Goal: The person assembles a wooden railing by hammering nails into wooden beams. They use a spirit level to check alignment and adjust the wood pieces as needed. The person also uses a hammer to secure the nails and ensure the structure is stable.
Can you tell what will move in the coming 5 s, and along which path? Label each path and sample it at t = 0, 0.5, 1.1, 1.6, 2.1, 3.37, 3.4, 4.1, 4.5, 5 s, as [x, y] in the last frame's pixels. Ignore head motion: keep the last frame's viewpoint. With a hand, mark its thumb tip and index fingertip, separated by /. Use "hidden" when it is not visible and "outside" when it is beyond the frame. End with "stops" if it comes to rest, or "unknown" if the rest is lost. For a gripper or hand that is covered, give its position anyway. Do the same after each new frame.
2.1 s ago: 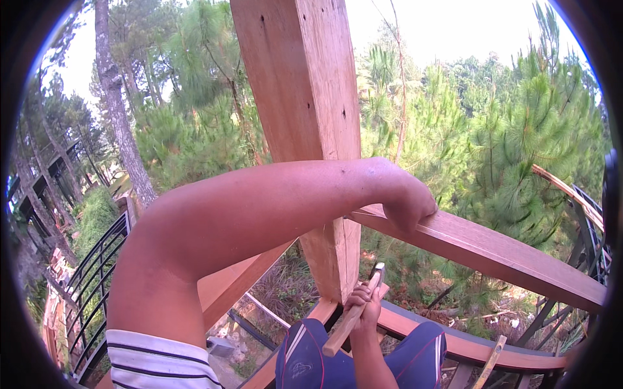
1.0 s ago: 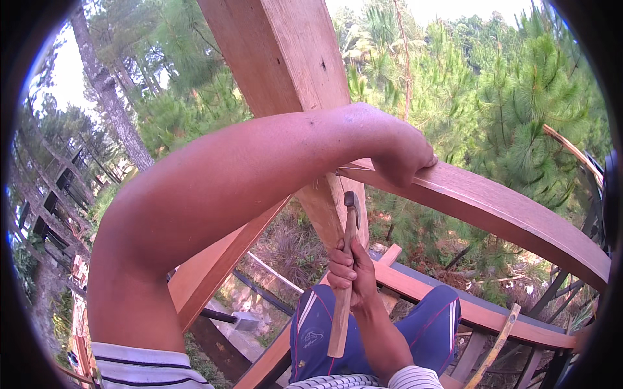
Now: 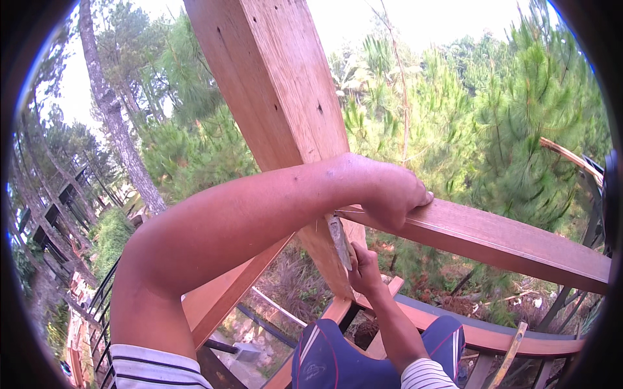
hatchet with wooden handle: [342, 245] [346, 265] [336, 255] [340, 253] [331, 255] [357, 287] [358, 291] [350, 283] [355, 290] [354, 281]
left hand: [396, 211]/[419, 197] [394, 211]/[420, 196] [394, 214]/[421, 197] [392, 214]/[420, 197] [394, 216]/[420, 198] [399, 228]/[410, 204] [398, 228]/[409, 204] [397, 226]/[408, 204] [401, 235]/[412, 213] [398, 224]/[409, 201]
right hand: [343, 267]/[347, 264] [343, 288]/[349, 276] [341, 265]/[349, 264] [342, 268]/[348, 262] [337, 267]/[347, 263] [367, 275]/[346, 281] [370, 276]/[351, 279] [364, 259]/[350, 269] [370, 265]/[354, 273] [354, 288]/[345, 287]

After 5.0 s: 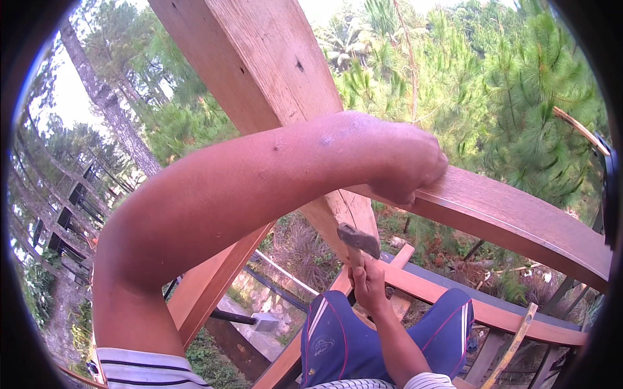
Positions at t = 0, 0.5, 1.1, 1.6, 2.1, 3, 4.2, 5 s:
hatchet with wooden handle: [357, 255] [334, 218] [338, 261] [347, 294] [332, 262] [331, 303] [336, 218] [350, 271]
left hand: [401, 193]/[414, 167] [403, 197]/[418, 168] [403, 198]/[418, 167] [402, 198]/[417, 169] [403, 198]/[418, 169] [402, 201]/[417, 170] [402, 199]/[414, 173] [402, 194]/[432, 154]
right hand: [356, 263]/[348, 261] [329, 239]/[345, 227] [335, 269]/[343, 252] [331, 263]/[339, 246] [332, 252]/[341, 243] [322, 264]/[333, 248] [323, 241]/[333, 231] [377, 239]/[365, 239]

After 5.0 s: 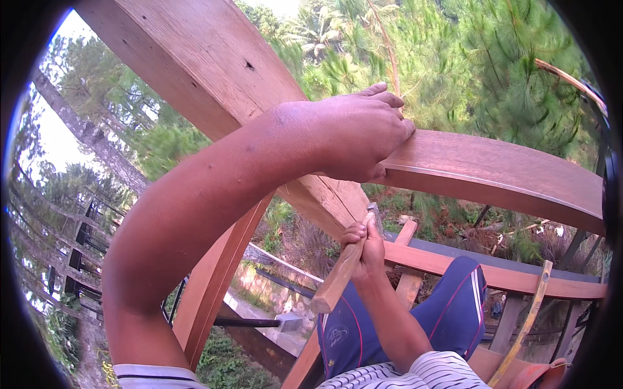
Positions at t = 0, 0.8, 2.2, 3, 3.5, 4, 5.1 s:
hatchet with wooden handle: [349, 256] [331, 250] [357, 244] [284, 228] [397, 291] [442, 308] [417, 300]
left hand: [377, 168]/[403, 122] [363, 173]/[403, 116] [416, 173]/[437, 91] [442, 200]/[480, 117] [460, 240]/[499, 125] [454, 299]/[451, 295] [426, 286]/[420, 293]
right hand: [371, 220]/[358, 221] [328, 203]/[321, 217] [372, 218]/[359, 226] [338, 203]/[334, 215] [382, 283]/[384, 288] [427, 340]/[438, 324] outside

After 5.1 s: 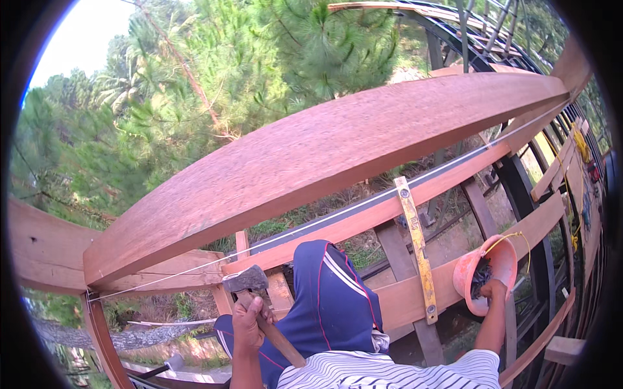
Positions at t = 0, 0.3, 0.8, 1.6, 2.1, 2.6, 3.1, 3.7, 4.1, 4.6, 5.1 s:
hatchet with wooden handle: [260, 313] [275, 327] [247, 367] outside [171, 349] hidden outside outside outside hidden hidden
metal pincers: [486, 286] [486, 286] [486, 286] [486, 286] [486, 286] [486, 286] [486, 286] [513, 254] [519, 279] [573, 300] hidden
left hand: [257, 298]/[259, 306] [286, 319]/[287, 306] [255, 375]/[254, 366] unknown
right hand: [486, 290]/[488, 287] [446, 256]/[448, 254] [263, 365]/[269, 357] outside outside [417, 355]/[409, 348] [474, 300]/[480, 296] [507, 282]/[504, 285] [494, 315]/[493, 318] [542, 368]/[520, 372] [79, 157]/[118, 170]

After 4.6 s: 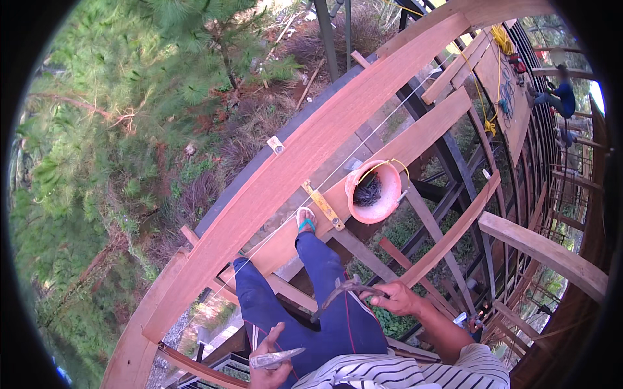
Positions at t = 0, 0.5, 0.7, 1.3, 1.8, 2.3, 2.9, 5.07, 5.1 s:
hatchet with wooden handle: [275, 360] outside outside outside outside outside [262, 366] [200, 317] [201, 317]
metal pincers: [349, 290] [100, 340] [116, 305] [125, 325] [134, 317] [107, 273] [374, 248] hidden hidden
left hand: [291, 356]/[279, 353] outside outside outside outside outside [258, 377]/[251, 370] [131, 301]/[137, 305] [134, 303]/[139, 306]
right hand: [372, 300]/[366, 296] [161, 326]/[157, 309] [144, 279]/[137, 278] [145, 297]/[145, 304] [156, 289]/[156, 290] [142, 246]/[134, 241] [386, 237]/[386, 239] [202, 352]/[209, 344] [203, 351]/[209, 344]

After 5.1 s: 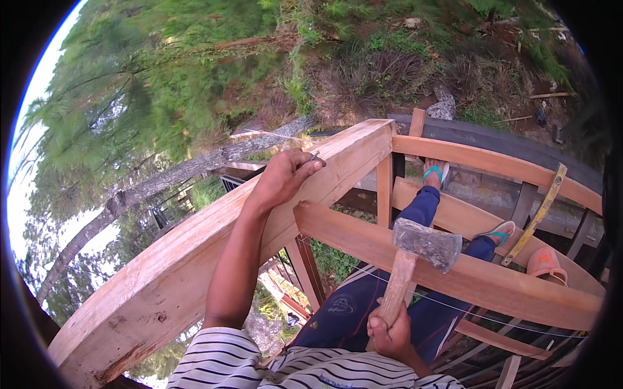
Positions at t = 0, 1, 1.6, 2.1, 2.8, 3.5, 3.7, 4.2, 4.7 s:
hatchet with wooden handle: [404, 273] [392, 271] [357, 239] [363, 242] [370, 239] [355, 246] [334, 249] [407, 220] [438, 219]
steel nail: [314, 157] [310, 200] [317, 199] hidden hidden hidden hidden hidden hidden
left hand: [320, 167]/[318, 170] [315, 199]/[306, 205] [317, 213]/[316, 208] [324, 222]/[323, 200] [329, 224]/[325, 204] [420, 267]/[415, 229] [452, 280]/[438, 234] [419, 235]/[410, 222] [455, 236]/[447, 218]
right hand: [372, 317]/[378, 302] [365, 319]/[374, 302] [348, 281]/[370, 235] [344, 277]/[374, 228] [354, 262]/[389, 217] [334, 269]/[382, 216] [317, 264]/[353, 222] [370, 238]/[426, 202] [385, 235]/[455, 199]

